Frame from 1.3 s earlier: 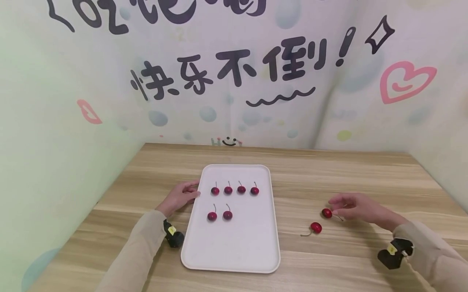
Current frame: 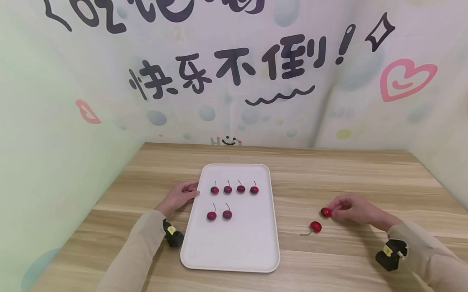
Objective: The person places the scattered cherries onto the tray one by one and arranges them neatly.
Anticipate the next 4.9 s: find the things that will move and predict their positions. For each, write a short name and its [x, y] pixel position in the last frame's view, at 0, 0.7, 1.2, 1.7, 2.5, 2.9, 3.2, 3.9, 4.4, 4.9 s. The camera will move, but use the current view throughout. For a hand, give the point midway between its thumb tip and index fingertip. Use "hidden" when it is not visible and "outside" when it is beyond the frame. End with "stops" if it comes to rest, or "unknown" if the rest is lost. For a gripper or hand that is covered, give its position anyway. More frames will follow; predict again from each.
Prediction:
red cherry with stem: [326, 213] [321, 212] [319, 207] [315, 205] [312, 210] [297, 211] [285, 211] [263, 217] [247, 212] [242, 214]
right hand: [329, 213] [321, 204] [320, 200] [317, 197] [307, 197] [293, 199] [282, 199] [256, 206] [244, 202] [239, 203]

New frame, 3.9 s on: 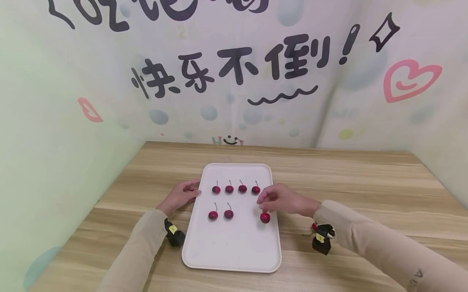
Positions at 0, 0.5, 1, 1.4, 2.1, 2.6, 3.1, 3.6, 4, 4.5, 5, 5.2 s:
red cherry with stem: [265, 217] [249, 212] [244, 214] stops
right hand: [258, 206] [246, 202] [241, 203] stops

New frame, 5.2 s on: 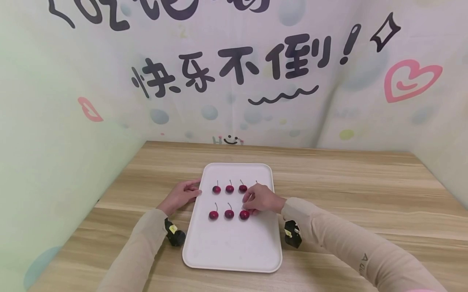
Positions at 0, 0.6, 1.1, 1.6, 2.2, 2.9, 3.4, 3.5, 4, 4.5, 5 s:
right hand: [242, 205] [246, 201] [278, 199] [300, 213] [303, 226] [302, 231] [301, 226] [301, 225] [301, 226] [303, 225] [297, 214]

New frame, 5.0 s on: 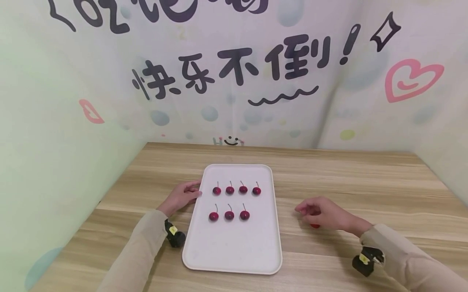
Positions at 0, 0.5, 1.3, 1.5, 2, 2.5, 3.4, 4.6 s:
red cherry with stem: [315, 225] [301, 217] [266, 213] [262, 213] [259, 214] stops
right hand: [298, 215] [288, 206] [260, 199] [258, 199] [256, 201] [257, 204] [256, 206] [259, 203]

